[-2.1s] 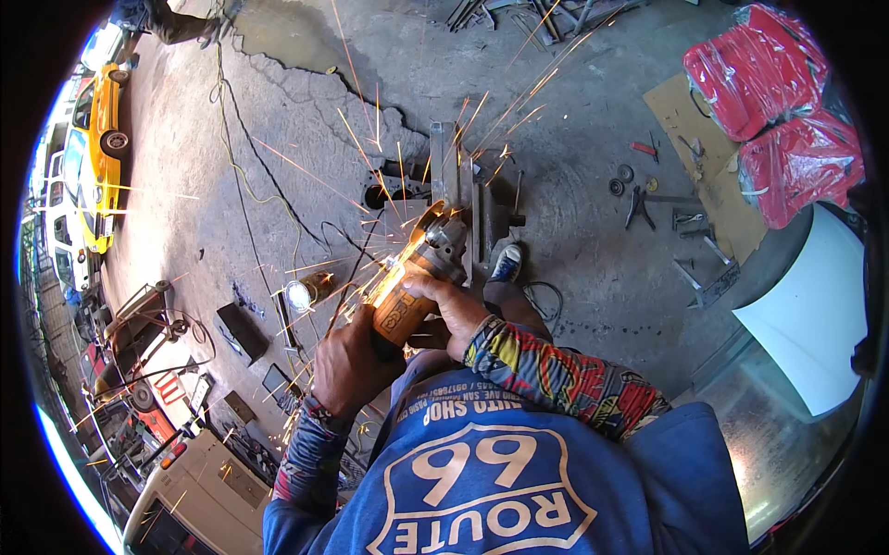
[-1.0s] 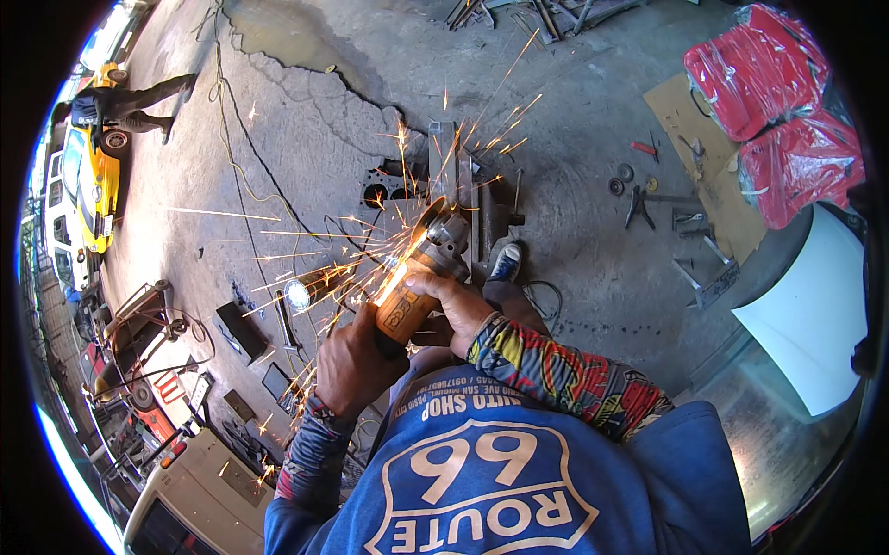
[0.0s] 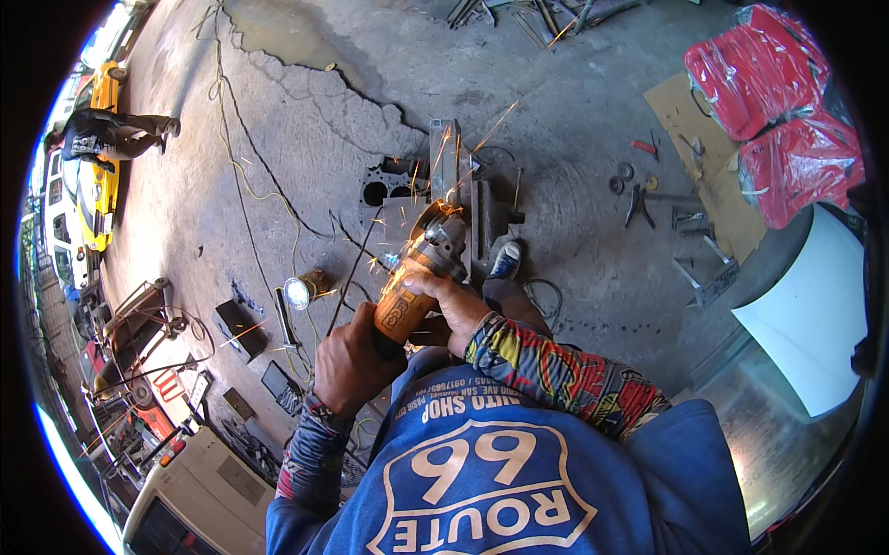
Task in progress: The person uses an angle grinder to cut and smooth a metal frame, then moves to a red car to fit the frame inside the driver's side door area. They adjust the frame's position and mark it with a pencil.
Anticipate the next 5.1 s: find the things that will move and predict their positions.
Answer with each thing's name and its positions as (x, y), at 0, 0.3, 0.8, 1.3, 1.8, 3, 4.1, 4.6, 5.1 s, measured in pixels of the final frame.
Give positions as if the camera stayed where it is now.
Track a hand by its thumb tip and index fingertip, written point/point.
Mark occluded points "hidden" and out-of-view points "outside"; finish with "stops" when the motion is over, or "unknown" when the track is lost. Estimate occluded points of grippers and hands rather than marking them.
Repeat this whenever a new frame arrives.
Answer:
orange angle grinder: (418, 279) (417, 278) (415, 280) (415, 279) (414, 284) (251, 296) (212, 119) (276, 89) (345, 58)
left hand: (397, 349)/(377, 316) (396, 349)/(376, 318) (396, 348)/(374, 317) (394, 350)/(373, 317) (396, 356)/(373, 321) (256, 347)/(253, 323) (192, 149)/(196, 129) (242, 94)/(257, 70) (290, 50)/(336, 27)
right hand: (407, 281)/(409, 286) (406, 280)/(406, 282) (406, 280)/(407, 286) (406, 279)/(407, 286) (402, 289)/(405, 290) (230, 315)/(252, 299) (188, 125)/(209, 125) (254, 78)/(276, 77) (320, 37)/(341, 45)

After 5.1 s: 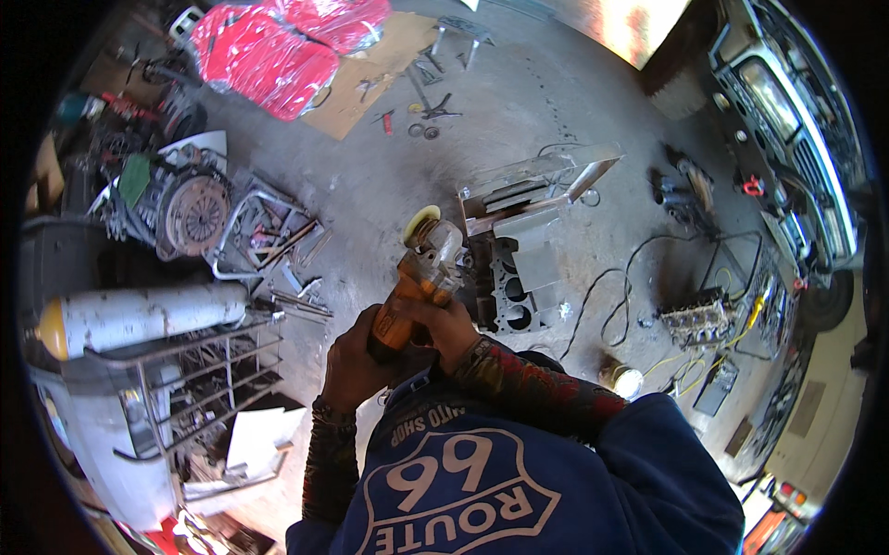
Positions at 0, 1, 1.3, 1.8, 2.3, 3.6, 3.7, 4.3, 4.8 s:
orange angle grinder: (418, 282) (453, 199) (464, 199) (475, 198) (489, 195) stops
left hand: (407, 358)/(382, 307) (400, 232)/(413, 186) (413, 232)/(425, 185) (426, 231)/(437, 183) (441, 230)/(446, 181) (430, 229)/(437, 184) (427, 228)/(437, 183) (431, 232)/(435, 186) (435, 234)/(444, 182)
right hand: (399, 304)/(402, 297) (441, 187)/(435, 199) (451, 188)/(442, 199) (462, 188)/(450, 198) (474, 185)/(462, 193) (468, 185)/(449, 193) (464, 184)/(448, 193) (467, 187)/(451, 195) (468, 188)/(456, 196)

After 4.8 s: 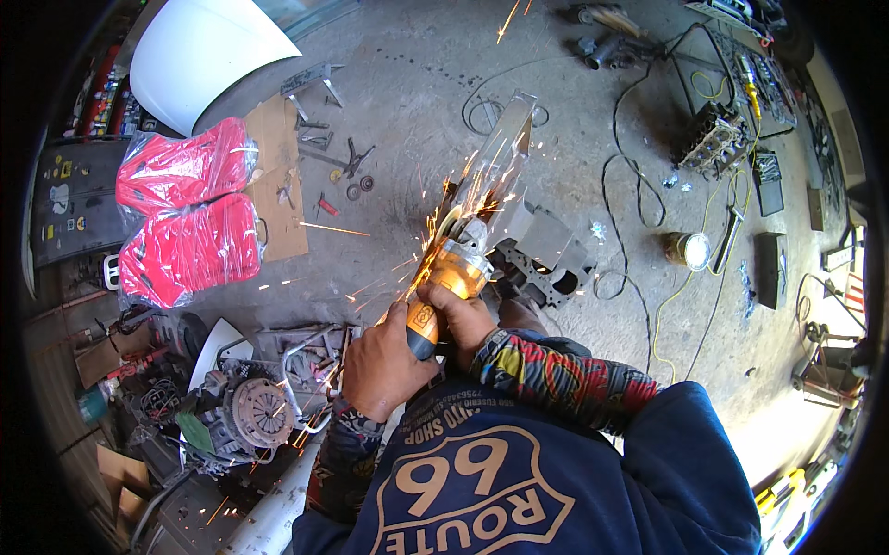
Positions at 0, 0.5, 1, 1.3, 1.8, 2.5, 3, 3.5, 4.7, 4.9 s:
orange angle grinder: (449, 283) (445, 288) (452, 291) (443, 310) (365, 372) (361, 387) (311, 348) (264, 258) (354, 150) (343, 158)
left hand: (431, 362)/(400, 306) (427, 365)/(401, 321) (439, 364)/(412, 319) (438, 382)/(404, 338) (397, 415)/(376, 396) (377, 425)/(360, 404) (335, 401)/(318, 377) (237, 306)/(250, 303) (330, 140)/(318, 146) (315, 161)/(318, 164)
right hand: (423, 291)/(422, 295) (420, 295)/(422, 298) (431, 297)/(427, 300) (423, 315)/(419, 316) (354, 410)/(372, 377) (342, 410)/(354, 393) (296, 365)/(306, 350) (253, 259)/(263, 257) (347, 151)/(353, 157) (335, 159)/(340, 162)

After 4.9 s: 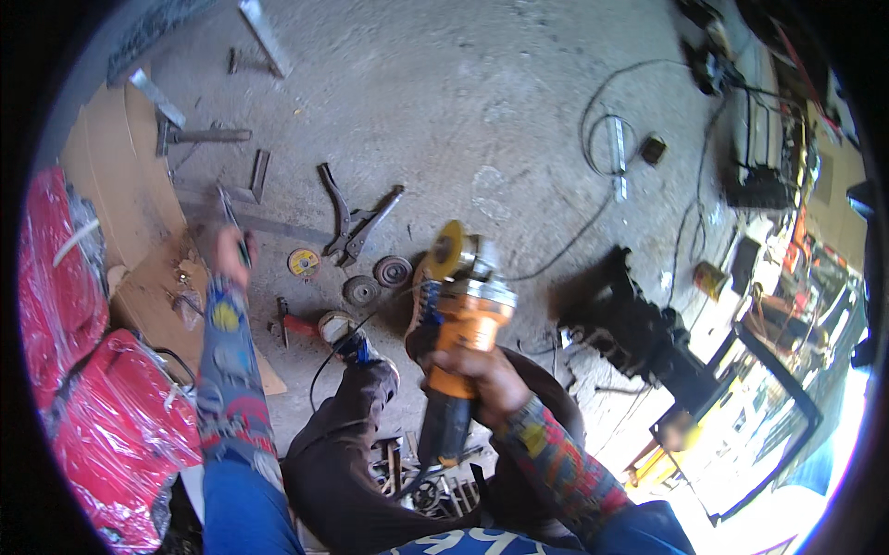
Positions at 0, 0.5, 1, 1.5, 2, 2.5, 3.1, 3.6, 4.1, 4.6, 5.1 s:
orange angle grinder: (463, 347) (631, 546) outside outside outside outside (723, 511) (739, 489) (745, 481) stops
green-handled slip-joint pliers: (233, 226) outside hidden hidden outside outside outside (712, 521) outside outside (715, 512)
left hand: (235, 231)/(244, 232) outside unknown
right hand: (441, 360)/(438, 343) outside/(604, 544) outside outside outside outside (727, 513)/(730, 502) (743, 490)/(743, 481) (751, 482)/(751, 474) stops

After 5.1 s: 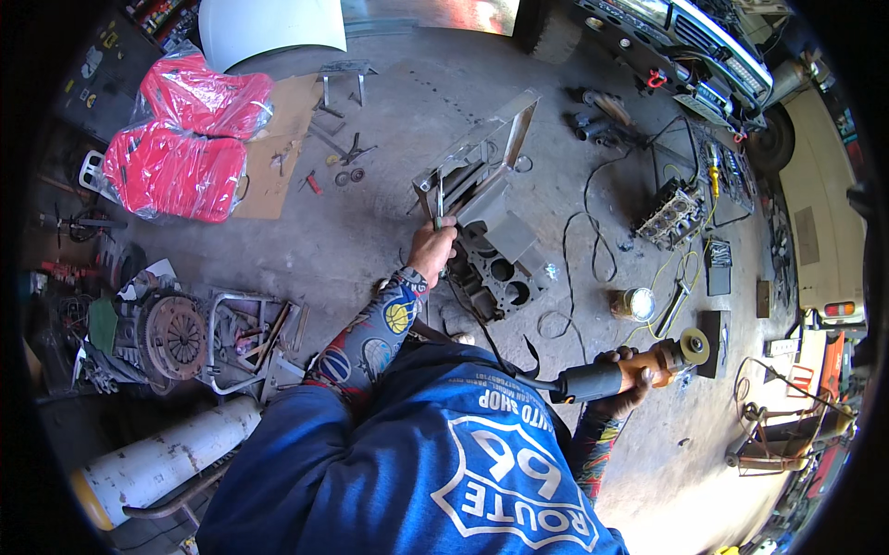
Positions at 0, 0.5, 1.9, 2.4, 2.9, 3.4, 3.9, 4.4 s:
orange angle grinder: (633, 372) (633, 374) (556, 342) (515, 289) (491, 226) (470, 278) (432, 265) (412, 282)
green-handled slip-joint pliers: (439, 205) (440, 224) (415, 239) (316, 318) (302, 401) (323, 258) (342, 226) (342, 226)
left hand: (454, 229)/(456, 226) (451, 248)/(439, 237) (364, 256)/(369, 246) (289, 325)/(290, 331) (288, 397)/(293, 401) (296, 250)/(284, 251) (363, 306)/(392, 268) (365, 339)/(382, 287)
right hand: (650, 374)/(636, 351) (648, 377)/(635, 353) (577, 346)/(559, 321) (530, 287)/(515, 267) (504, 222)/(486, 215) (481, 275)/(471, 262) (435, 251)/(436, 257) (401, 270)/(404, 282)

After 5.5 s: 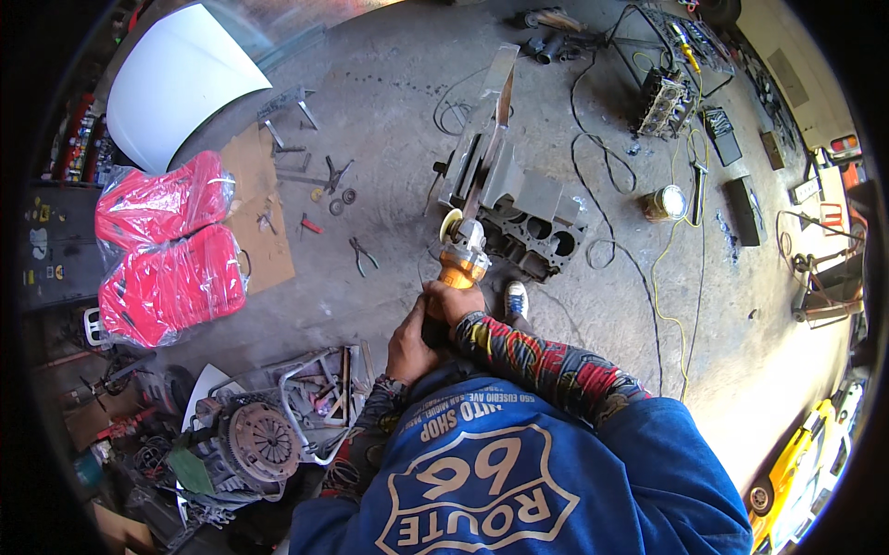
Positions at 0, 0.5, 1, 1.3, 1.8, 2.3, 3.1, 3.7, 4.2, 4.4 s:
orange angle grinder: (454, 277) (459, 276) (464, 274) (467, 270) (466, 268) (466, 270) (467, 271) (469, 275) (473, 268) (481, 257)
left hand: (451, 339)/(422, 290) (454, 339)/(425, 293) (462, 338)/(429, 293) (469, 336)/(432, 289) (473, 334)/(431, 286) (478, 337)/(432, 289) (475, 336)/(436, 291) (474, 334)/(441, 293) (483, 329)/(445, 289) (502, 325)/(456, 287)
right hand: (430, 282)/(444, 286) (435, 282)/(444, 284) (439, 282)/(449, 286) (441, 282)/(453, 290) (441, 278)/(452, 287) (440, 282)/(456, 291) (442, 281)/(454, 289) (448, 286)/(461, 288) (449, 276)/(465, 283) (457, 276)/(471, 275)

